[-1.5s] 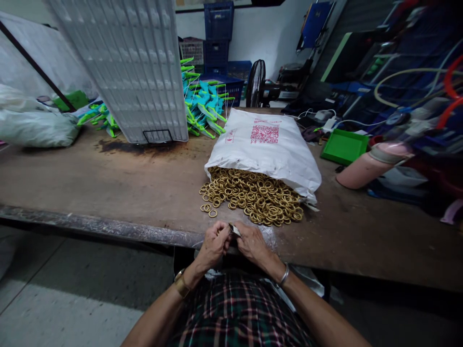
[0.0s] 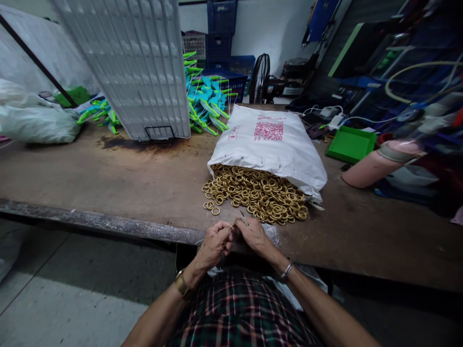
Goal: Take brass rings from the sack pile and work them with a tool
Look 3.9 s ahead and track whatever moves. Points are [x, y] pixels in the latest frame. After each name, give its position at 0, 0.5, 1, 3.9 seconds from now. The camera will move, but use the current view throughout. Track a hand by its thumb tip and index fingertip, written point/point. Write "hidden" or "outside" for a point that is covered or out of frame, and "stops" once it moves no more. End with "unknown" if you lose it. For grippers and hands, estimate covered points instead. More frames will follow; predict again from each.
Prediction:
small trimming knife with white handle: [244, 220] [235, 230] [226, 213] [253, 222]
brass ring: [233, 227] [230, 229] [217, 243] hidden
left hand: [233, 227]/[231, 231] [230, 226]/[228, 231] [221, 225]/[223, 233] [244, 226]/[241, 232]
right hand: [237, 219]/[238, 229] [241, 235]/[234, 233] [229, 215]/[226, 214] [245, 220]/[244, 230]

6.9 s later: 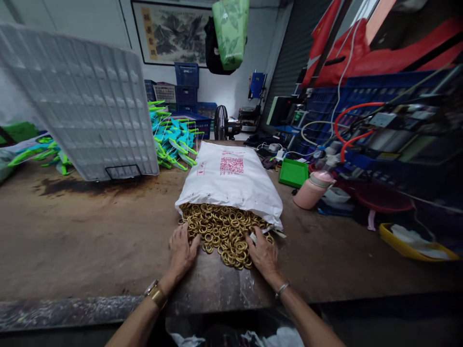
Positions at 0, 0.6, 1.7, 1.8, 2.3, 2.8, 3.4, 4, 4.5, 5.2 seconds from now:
small trimming knife with white handle: [253, 238] [230, 233] [218, 226] [222, 228] [286, 255] [257, 245] [248, 250] [236, 248] [235, 249] [230, 257]
pile of brass rings: [224, 231] [223, 236] [223, 242] [223, 243] [221, 233] stops
left hand: [197, 236]/[190, 224] [208, 239]/[202, 228] [205, 237]/[200, 227] [204, 236]/[200, 227] [196, 235]/[195, 228] [196, 275]/[195, 265] [230, 257]/[230, 254] [224, 255]/[227, 257] [222, 255]/[223, 261] [217, 258]/[219, 266]
right hand: [249, 236]/[253, 227] [230, 235]/[232, 222] [218, 229]/[214, 217] [223, 231]/[217, 220] [277, 251]/[275, 252] [257, 247]/[255, 245] [238, 247]/[236, 251] [226, 247]/[229, 257] [223, 249]/[225, 256] [226, 259]/[224, 265]

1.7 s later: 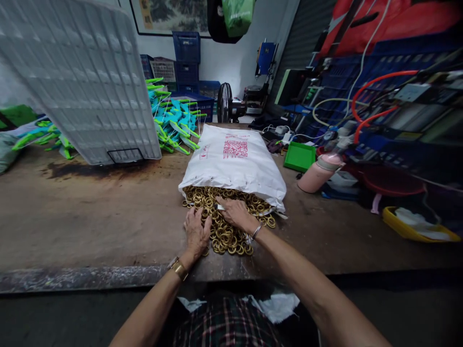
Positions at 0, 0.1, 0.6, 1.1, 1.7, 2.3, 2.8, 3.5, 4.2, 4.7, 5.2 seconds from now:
small trimming knife with white handle: [221, 207] [225, 209] [287, 234] [258, 225] [250, 229] [239, 227] [237, 228] [233, 236] [227, 241] [236, 234] [233, 235]
brass ring: hidden hidden hidden hidden hidden [228, 233] [225, 232] [223, 233] [221, 240] hidden hidden
left hand: [209, 217]/[204, 208] [208, 217]/[203, 209] [199, 216]/[198, 210] [201, 251]/[199, 242] [233, 235]/[233, 233] [227, 233]/[230, 235] [225, 233]/[226, 239] [220, 236]/[222, 243] [221, 237]/[220, 245] [218, 237]/[221, 247] [221, 240]/[222, 249]
right hand: [221, 211]/[217, 199] [226, 212]/[220, 202] [278, 231]/[276, 232] [259, 227]/[257, 225] [240, 227]/[238, 230] [229, 226]/[232, 235] [226, 229]/[228, 234] [229, 237]/[227, 242] [232, 247]/[224, 245] [228, 230]/[226, 236] [222, 233]/[225, 245]

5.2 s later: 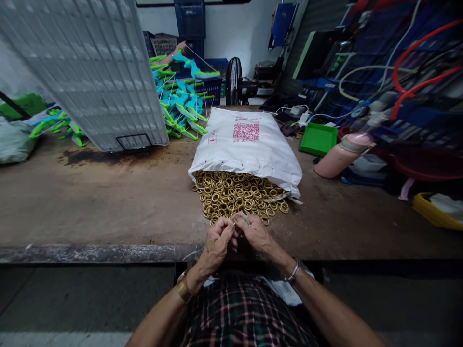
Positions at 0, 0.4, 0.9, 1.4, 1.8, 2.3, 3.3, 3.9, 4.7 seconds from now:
small trimming knife with white handle: [246, 219] [248, 217] [238, 227] [236, 228] [237, 215] [236, 217] [237, 222] [238, 220] [230, 230]
left hand: [234, 223]/[234, 232] [231, 224]/[233, 231] [229, 222]/[229, 229] [229, 224]/[228, 232] [228, 229]/[227, 236] [218, 218]/[221, 226] [225, 224]/[225, 230] [225, 228]/[226, 234] [224, 228]/[222, 234]
right hand: [234, 216]/[237, 228] [238, 215]/[240, 225] [244, 232]/[236, 231] [242, 233]/[235, 232] [242, 220]/[236, 220] [223, 219]/[223, 230] [227, 219]/[232, 228] [229, 218]/[230, 227] [234, 235]/[227, 233]

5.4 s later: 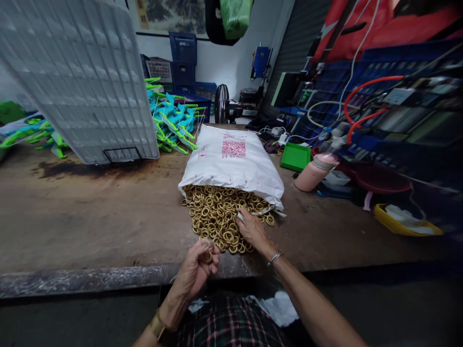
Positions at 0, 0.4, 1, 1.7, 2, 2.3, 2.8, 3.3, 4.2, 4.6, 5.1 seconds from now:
small trimming knife with white handle: [240, 217] [248, 217] [239, 224] [240, 224] [241, 222] [241, 224] [238, 241] [240, 237] [257, 224] [258, 233] [248, 241]
handful of brass rings: [207, 256] [211, 258] hidden hidden hidden hidden hidden hidden [233, 274] hidden hidden
brass ring: hidden hidden [226, 227] [225, 225] [227, 222] [230, 227] [236, 239] hidden hidden hidden hidden
left hand: [211, 245]/[211, 246] [216, 239]/[215, 246] [223, 223]/[222, 232] [223, 222]/[218, 220] [228, 220]/[227, 228] [232, 226]/[231, 236] [238, 237]/[234, 244] [238, 245]/[235, 255] [238, 256]/[236, 260] [240, 241]/[239, 245] [240, 243]/[238, 251]
right hand: [237, 217]/[235, 213] [242, 215]/[240, 217] [231, 222]/[230, 227] [232, 221]/[230, 223] [231, 220]/[231, 224] [230, 223]/[232, 230] [242, 248]/[234, 247] [247, 243]/[239, 238] [257, 227]/[256, 225] [252, 230]/[251, 233] [239, 239]/[243, 248]

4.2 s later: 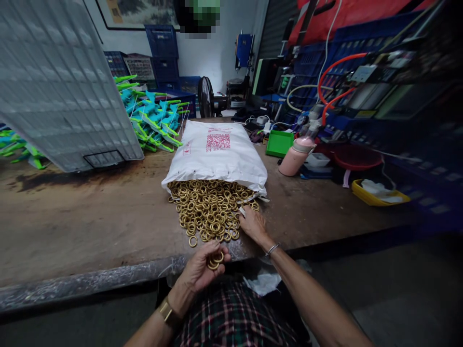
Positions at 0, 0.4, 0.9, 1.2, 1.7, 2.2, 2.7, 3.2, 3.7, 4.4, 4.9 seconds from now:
small trimming knife with white handle: [242, 212] [241, 220] [230, 228] [231, 227] [226, 238] [247, 217] [248, 209] [253, 216] [247, 226] [226, 245] [225, 241]
handful of brass rings: [216, 260] hidden hidden hidden hidden hidden [216, 253] [226, 244] hidden hidden hidden
brass ring: hidden hidden hidden hidden hidden hidden hidden [239, 224] [237, 236] [219, 242] [218, 239]
left hand: [219, 243]/[219, 248] [221, 230]/[222, 234] [221, 231]/[221, 239] [222, 234]/[221, 241] [221, 232]/[219, 240] [222, 236]/[223, 247] [219, 236]/[221, 241] [232, 230]/[231, 229] [236, 236]/[239, 241] [218, 238]/[217, 246] [216, 237]/[215, 247]
right hand: [242, 215]/[242, 213] [234, 219]/[234, 221] [222, 228]/[226, 236] [224, 227]/[225, 234] [228, 242]/[223, 244] [248, 221]/[243, 216] [249, 212]/[248, 209] [244, 220]/[244, 221] [237, 229]/[239, 237] [229, 247]/[225, 249] [231, 244]/[223, 240]

